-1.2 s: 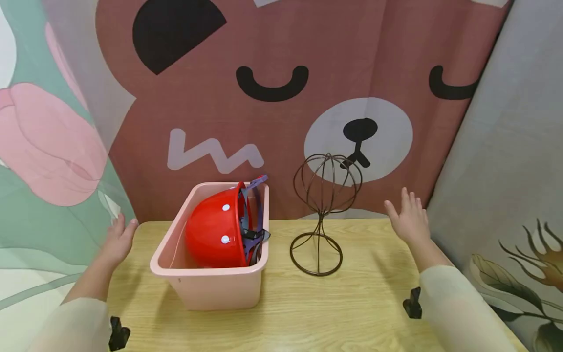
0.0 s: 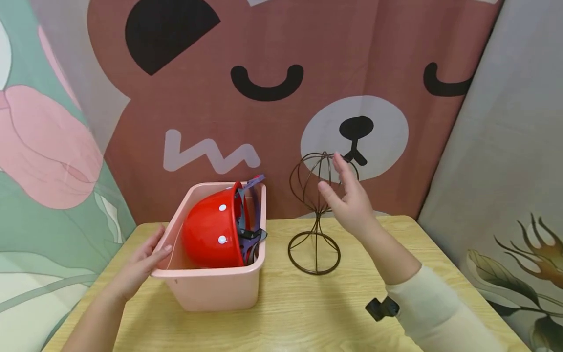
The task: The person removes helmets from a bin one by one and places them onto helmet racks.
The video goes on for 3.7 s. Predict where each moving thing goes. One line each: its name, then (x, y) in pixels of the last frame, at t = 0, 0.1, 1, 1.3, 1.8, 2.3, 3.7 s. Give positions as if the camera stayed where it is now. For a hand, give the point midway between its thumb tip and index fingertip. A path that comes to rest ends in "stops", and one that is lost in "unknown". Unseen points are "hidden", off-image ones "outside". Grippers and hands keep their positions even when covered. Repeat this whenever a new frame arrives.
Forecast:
red hard hat: (217, 230) (217, 230) (217, 230) (215, 230) (215, 230) (216, 229) (249, 177)
right hand: (331, 167) (319, 172) (232, 210) (225, 210) (228, 210) (232, 209) (298, 161)

